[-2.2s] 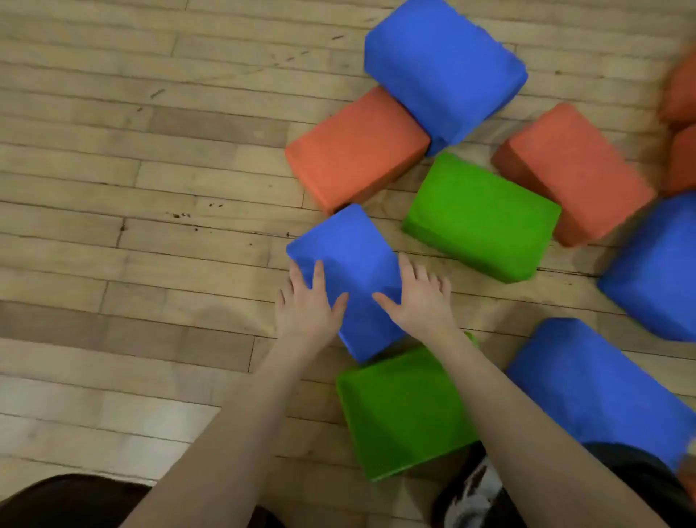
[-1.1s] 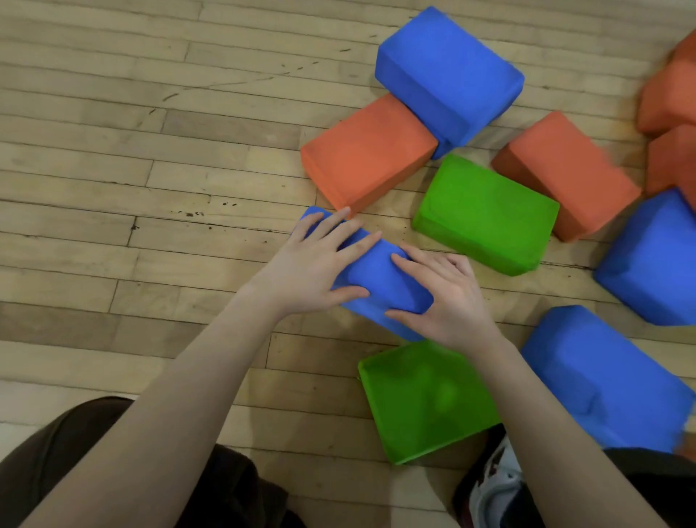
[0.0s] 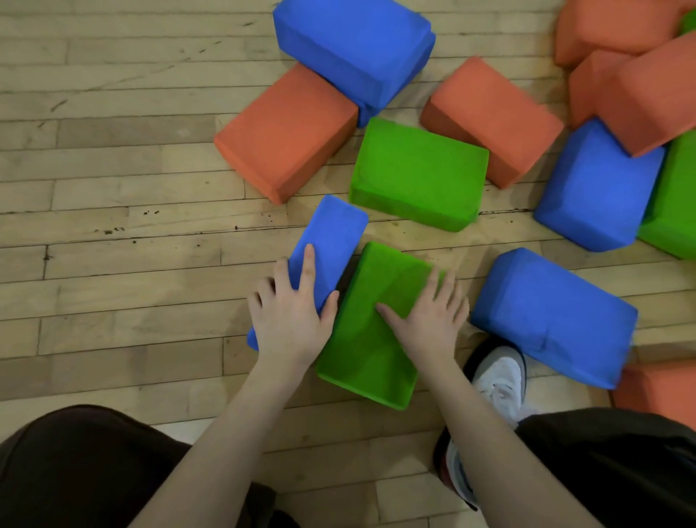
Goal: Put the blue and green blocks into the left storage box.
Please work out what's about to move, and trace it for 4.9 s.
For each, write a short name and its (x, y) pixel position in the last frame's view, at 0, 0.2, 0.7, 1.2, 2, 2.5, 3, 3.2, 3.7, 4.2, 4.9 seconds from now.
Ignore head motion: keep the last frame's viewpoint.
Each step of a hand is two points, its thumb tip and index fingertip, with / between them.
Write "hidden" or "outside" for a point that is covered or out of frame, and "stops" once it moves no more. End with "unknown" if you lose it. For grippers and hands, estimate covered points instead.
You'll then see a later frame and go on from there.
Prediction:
blue foam block: (310, 270) (309, 268) (298, 260) (273, 173) outside outside outside outside outside outside outside
green foam block: (378, 324) (378, 319) (373, 277) (467, 116) hidden outside outside outside outside outside outside
left hand: (329, 291)/(301, 253) (331, 290)/(309, 252) (312, 265)/(278, 225) outside unknown
right hand: (378, 302)/(441, 267) (381, 310)/(445, 298) (360, 280)/(392, 225) outside unknown

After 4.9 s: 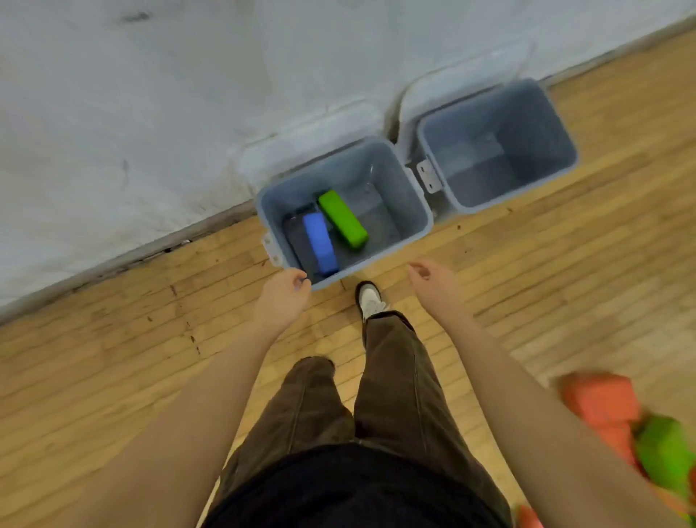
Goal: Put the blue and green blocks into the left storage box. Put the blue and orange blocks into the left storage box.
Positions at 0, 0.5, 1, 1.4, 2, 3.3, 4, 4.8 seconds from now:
left hand: (306, 278)/(306, 272) (491, 481)/(480, 466) outside outside outside outside outside outside
right hand: (410, 269)/(409, 262) outside outside outside outside outside outside outside

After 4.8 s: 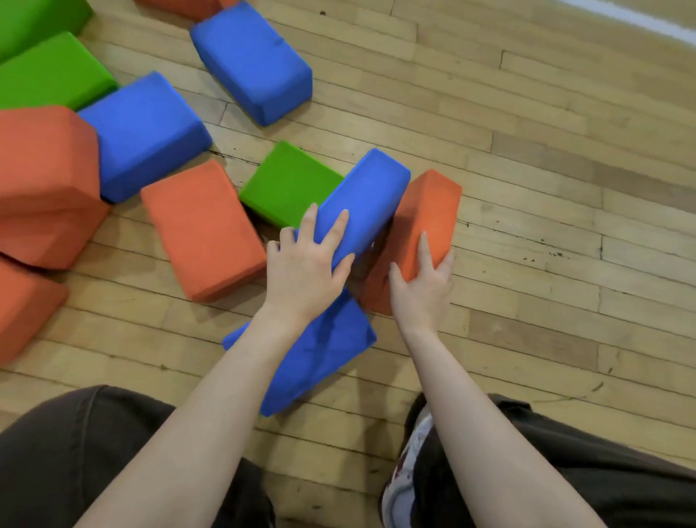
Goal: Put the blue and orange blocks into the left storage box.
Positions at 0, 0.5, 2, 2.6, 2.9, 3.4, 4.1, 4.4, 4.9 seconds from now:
blue foam block: (348, 223) (202, 205) hidden hidden hidden outside stops
orange foam block: (415, 240) (383, 199) outside outside outside outside outside hidden hidden

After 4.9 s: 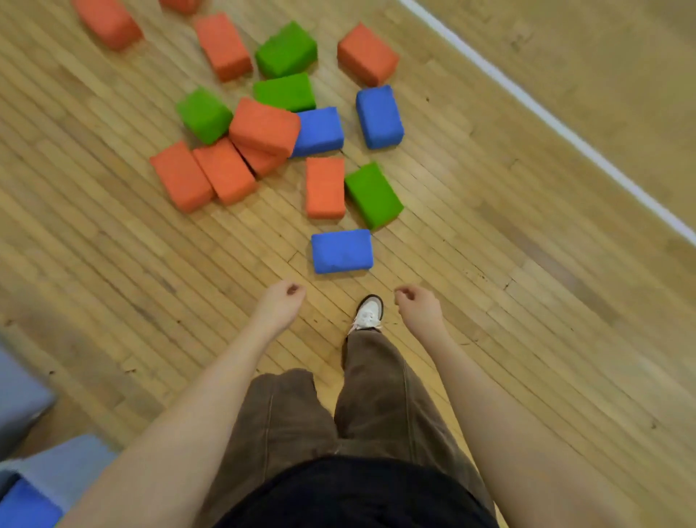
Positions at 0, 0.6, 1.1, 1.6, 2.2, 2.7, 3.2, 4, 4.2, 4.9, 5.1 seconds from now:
blue foam block: (341, 251) (341, 251) (341, 247) (339, 242) (329, 231) (290, 203) (278, 198) (295, 210) (294, 208) (263, 204) (231, 208)
orange foam block: (325, 187) (325, 187) (325, 187) (325, 187) (325, 187) (325, 187) (325, 187) (329, 194) (330, 193) (302, 188) (276, 186)
left hand: (303, 285)/(304, 293) (329, 229)/(329, 219) (342, 266)/(341, 240) (334, 261)/(335, 238) (322, 251)/(327, 226) (288, 219)/(281, 204) (282, 204)/(271, 191) (295, 213)/(286, 199) (297, 220)/(288, 200) (256, 204)/(241, 187) (210, 207)/(189, 186)
right hand: (401, 292)/(393, 293) (361, 242)/(364, 231) (350, 269)/(359, 245) (344, 258)/(351, 249) (337, 233)/(343, 225) (303, 204)/(311, 190) (300, 206)/(313, 189) (313, 214)/(329, 200) (313, 215)/(322, 195) (283, 204)/(282, 181) (248, 205)/(243, 175)

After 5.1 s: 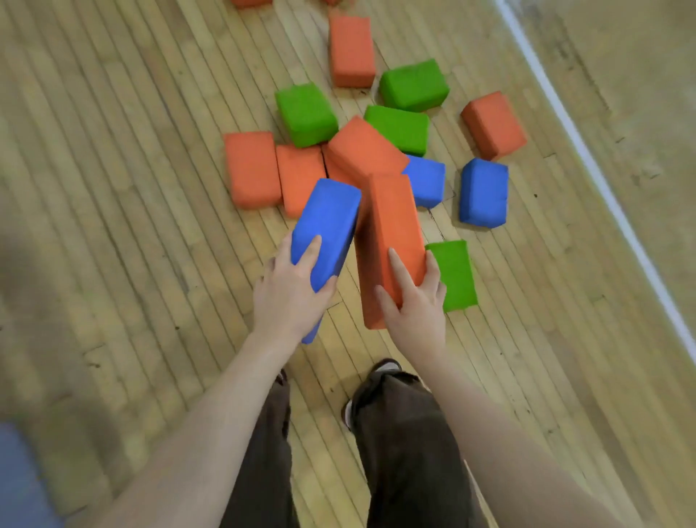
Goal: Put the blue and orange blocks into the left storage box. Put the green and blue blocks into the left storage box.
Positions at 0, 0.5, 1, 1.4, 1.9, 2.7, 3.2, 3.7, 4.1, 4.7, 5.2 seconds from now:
blue foam block: (323, 250) (142, 335) outside outside outside outside outside outside hidden hidden hidden
orange foam block: (389, 250) (231, 264) outside outside outside outside outside outside outside hidden hidden
left hand: (333, 272)/(315, 231) outside outside outside outside outside outside outside (357, 449)/(348, 424) (511, 214)/(497, 215) (495, 229)/(498, 217)
right hand: (378, 286)/(391, 246) (164, 367)/(147, 296) outside outside outside outside outside outside (512, 510)/(494, 491) (608, 276)/(589, 272) (504, 255)/(507, 255)

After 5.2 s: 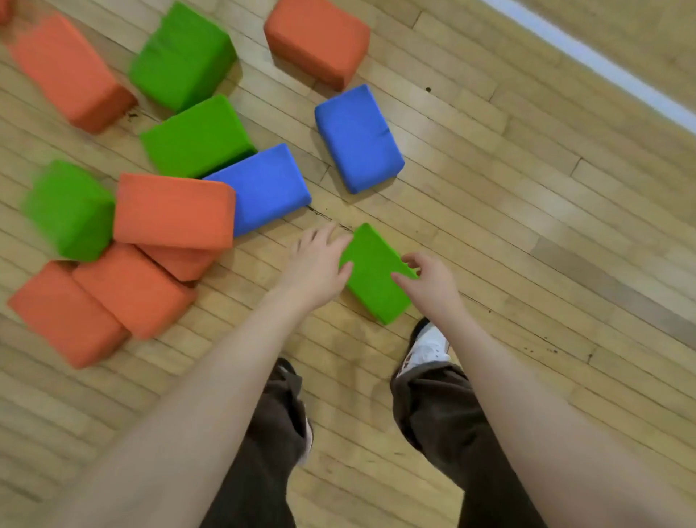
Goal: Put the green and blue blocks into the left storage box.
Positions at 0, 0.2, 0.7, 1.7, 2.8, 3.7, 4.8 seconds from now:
green foam block: (376, 273) (376, 273) (378, 279) (330, 208) (292, 139) (315, 146) hidden
blue foam block: (359, 138) (359, 138) (359, 138) (359, 138) (366, 134) (377, 147) (135, 429)
left hand: (351, 258)/(350, 227) (368, 246)/(368, 221) (372, 258)/(380, 231) (324, 218)/(327, 178) (300, 163)/(278, 143) (322, 169)/(304, 153) unknown
right hand: (394, 272)/(403, 258) (387, 265)/(399, 250) (374, 270)/(394, 249) (333, 220)/(338, 188) (348, 163)/(354, 140) (364, 175)/(376, 147) unknown

